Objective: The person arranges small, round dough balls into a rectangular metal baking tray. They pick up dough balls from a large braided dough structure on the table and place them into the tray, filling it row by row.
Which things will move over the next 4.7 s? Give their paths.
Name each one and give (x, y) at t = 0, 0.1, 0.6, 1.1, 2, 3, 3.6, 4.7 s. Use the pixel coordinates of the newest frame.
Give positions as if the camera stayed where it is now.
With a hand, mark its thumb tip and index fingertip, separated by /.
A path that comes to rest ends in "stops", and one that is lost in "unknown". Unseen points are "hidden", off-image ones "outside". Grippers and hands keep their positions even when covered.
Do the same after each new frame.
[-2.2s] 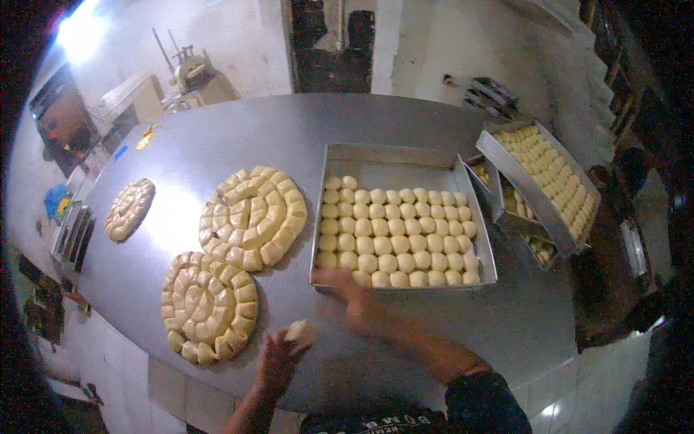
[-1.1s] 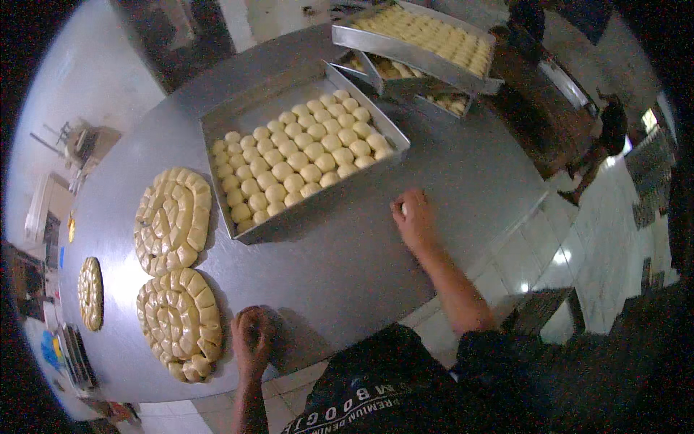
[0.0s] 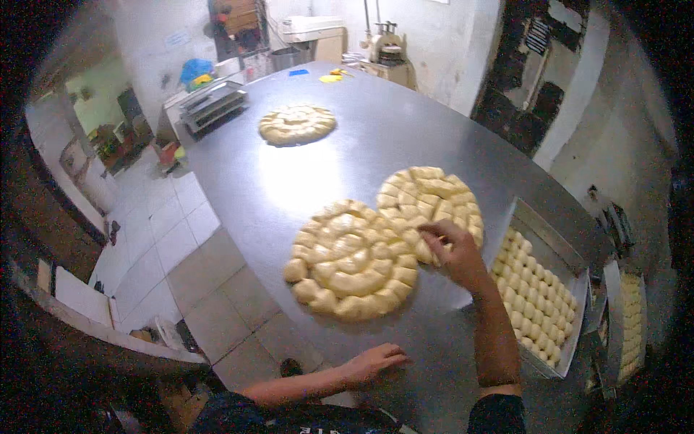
round slab of scored dough: (296, 125) (296, 125) (296, 125) (296, 125) (270, 160) (444, 342) (458, 384) (453, 386)
left hand: (397, 375)/(409, 360) (349, 365)/(357, 351) (202, 223)/(203, 221) (249, 150)/(247, 148) (252, 156)/(266, 155) (394, 309)/(402, 287) (457, 342)/(465, 335) (403, 308)/(408, 287)
right hand: (428, 234)/(425, 227) (363, 246)/(363, 238) (327, 191)/(333, 191) (343, 143)/(357, 142) (292, 155)/(285, 154) (510, 368)/(476, 335) (509, 374)/(512, 372) (529, 407)/(536, 409)

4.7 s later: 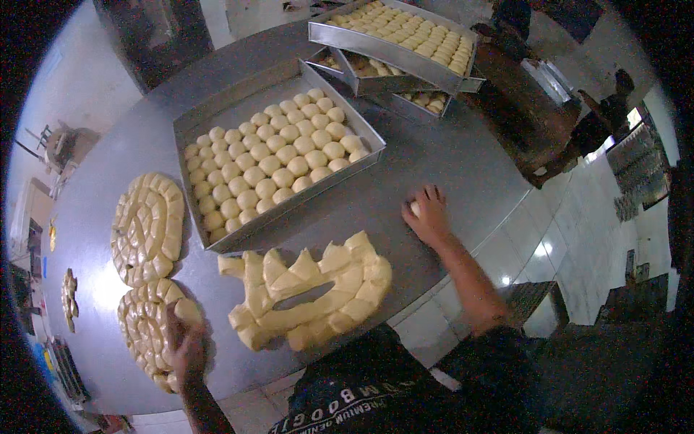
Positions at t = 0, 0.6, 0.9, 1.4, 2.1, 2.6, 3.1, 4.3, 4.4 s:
small dough ball: (416, 207) (418, 202) (434, 196) (232, 125) stops
small dough ball: (188, 311) (218, 298) (224, 279) (233, 344) (410, 225) (416, 211) (422, 199) (245, 118) (245, 118)
small dough ball: hidden hidden hidden hidden (237, 262) (220, 267) (200, 273) (402, 238) (417, 234)
left hand: (195, 324)/(183, 306) (239, 282)/(228, 281) (244, 284)/(227, 272) (233, 331)/(230, 333) (240, 268)/(221, 249) (146, 302)/(135, 286) (203, 283)/(192, 263) (297, 299)/(301, 282) (236, 313)/(231, 300)
right hand: (405, 205)/(414, 197) (407, 202)/(412, 193) (431, 201)/(429, 189) (230, 112)/(233, 109) (403, 219)/(404, 194) (382, 205)/(390, 194) (411, 199)/(416, 192) (357, 243)/(346, 236) (410, 240)/(405, 224)

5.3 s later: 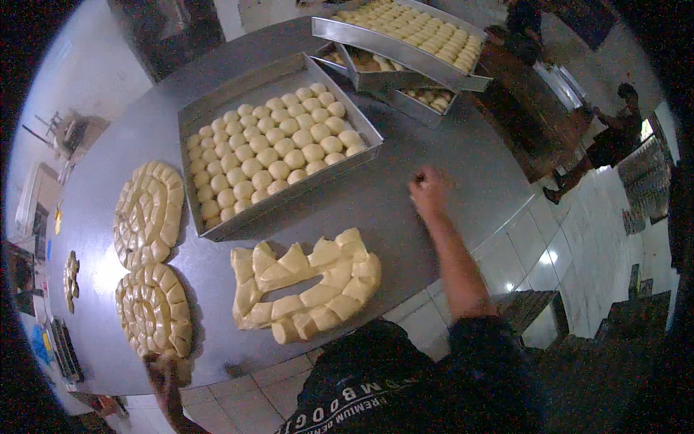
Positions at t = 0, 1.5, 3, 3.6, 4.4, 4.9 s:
small dough ball: (419, 180) (247, 107) stops
small dough ball: (173, 367) (324, 257) (426, 198) (260, 99) stops
small dough ball: hidden (243, 301) (211, 291) (217, 355) (344, 268) (410, 215)
small dough ball: hidden hidden hidden hidden (245, 256) (122, 298)
left hand: (166, 363)/(153, 352) (248, 303)/(245, 290) (227, 303)/(205, 284) (221, 341)/(207, 339) (250, 269)/(243, 249) (125, 304)/(114, 291)
right hand: (409, 180)/(415, 176) (334, 261)/(322, 250) (420, 201)/(423, 190) (263, 89)/(266, 86) (385, 194)/(393, 174) (394, 212)/(402, 195)

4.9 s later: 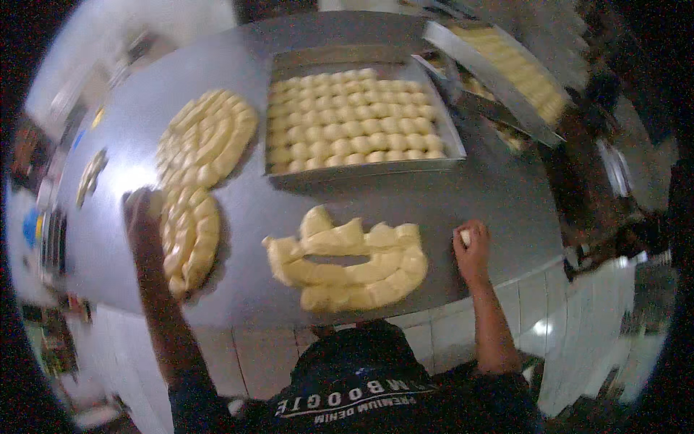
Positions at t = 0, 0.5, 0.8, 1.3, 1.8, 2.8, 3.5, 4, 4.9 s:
small dough ball: (466, 235) (469, 196) (470, 168) (383, 72) stops
small dough ball: (154, 201) (250, 208) (205, 250) (257, 251) (464, 257) (445, 223) (470, 39) (398, 73) (398, 73)
small dough ball: hidden hidden hidden hidden (287, 253) (155, 238) (204, 276) (332, 238) (448, 225)
left hand: (155, 208)/(148, 190) (239, 217)/(234, 200) (212, 247)/(205, 238) (226, 254)/(245, 244) (278, 240)/(280, 216) (173, 234)/(161, 214) (220, 260)/(203, 250) (327, 242)/(345, 229) (296, 212)/(301, 205)
right hand: (455, 226)/(467, 214) (471, 217)/(478, 210) (480, 165)/(475, 154) (375, 73)/(371, 73) (469, 240)/(476, 218) (442, 212)/(452, 204) (477, 32)/(483, 28) (344, 236)/(328, 210) (446, 222)/(456, 216)

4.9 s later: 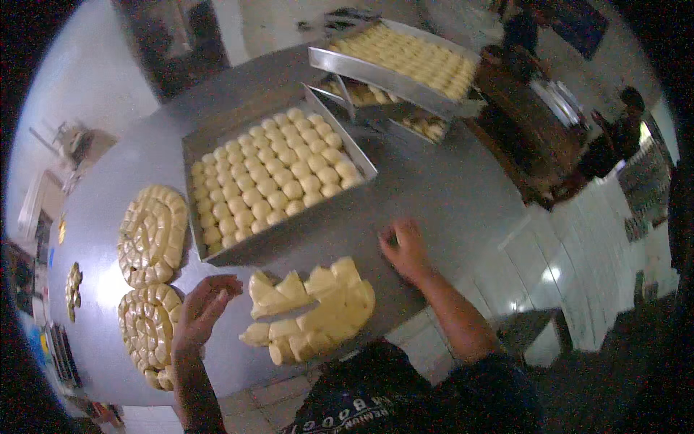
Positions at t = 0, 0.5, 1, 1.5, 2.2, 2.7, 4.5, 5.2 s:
small dough ball: (393, 239) (442, 206) (422, 128) (305, 110) stops
small dough ball: hidden hidden hidden hidden hidden hidden (404, 242) (405, 225)
small dough ball: hidden hidden hidden hidden hidden hidden (199, 363) (208, 334)
left hand: (226, 293)/(232, 283) (250, 142)/(248, 139) (297, 114)/(287, 113) (297, 119)/(291, 110) (216, 287)/(207, 278) (305, 338)/(287, 316) (208, 369)/(194, 349) (207, 326)/(200, 319)
right hand: (385, 240)/(392, 231) (432, 213)/(438, 206) (430, 122)/(415, 96) (346, 89)/(343, 83) (447, 223)/(446, 208) (441, 222)/(441, 214) (391, 246)/(398, 237) (391, 218)/(399, 213)

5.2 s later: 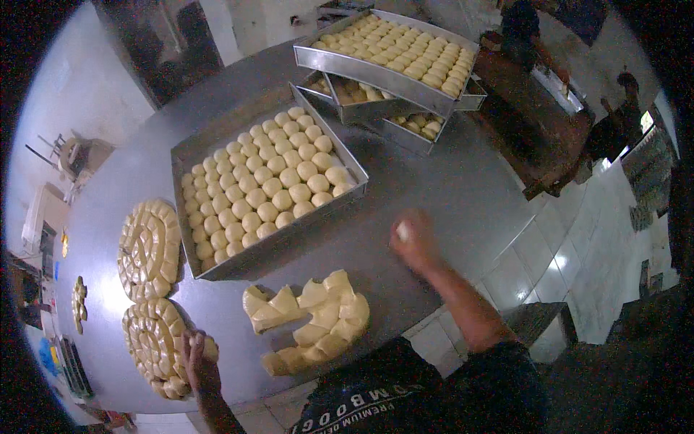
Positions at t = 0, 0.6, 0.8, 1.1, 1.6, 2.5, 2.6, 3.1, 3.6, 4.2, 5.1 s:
small dough ball: (403, 231) (232, 111) (198, 102) (181, 171) stops
small dough ball: (206, 347) (213, 360) (214, 390) (224, 354) (278, 320) (379, 248) (411, 229) (290, 139) (188, 164) stops
small dough ball: hidden hidden hidden hidden (272, 365) (215, 346) (213, 337) (209, 369) (225, 347) (399, 249) (400, 242)
small dough piece: hidden hidden hidden hidden hidden hidden hidden hidden hidden (262, 306) (186, 331)
left hand: (206, 339)/(199, 331) (221, 361)/(209, 360) (223, 379)/(213, 380) (237, 363)/(225, 352) (279, 374)/(267, 351) (217, 356)/(203, 340) (219, 348)/(207, 329) (212, 356)/(204, 357) (218, 360)/(223, 352) (261, 315)/(260, 294) (190, 340)/(180, 321)
right hand: (389, 225)/(396, 220) (242, 102)/(238, 86) (191, 116)/(197, 102) (191, 238)/(185, 229) (389, 250)/(387, 227) (383, 238)/(389, 231) (399, 229)/(405, 222) (307, 142)/(300, 122) (192, 195)/(188, 187) (399, 229)/(401, 210) (393, 234)/(400, 225)

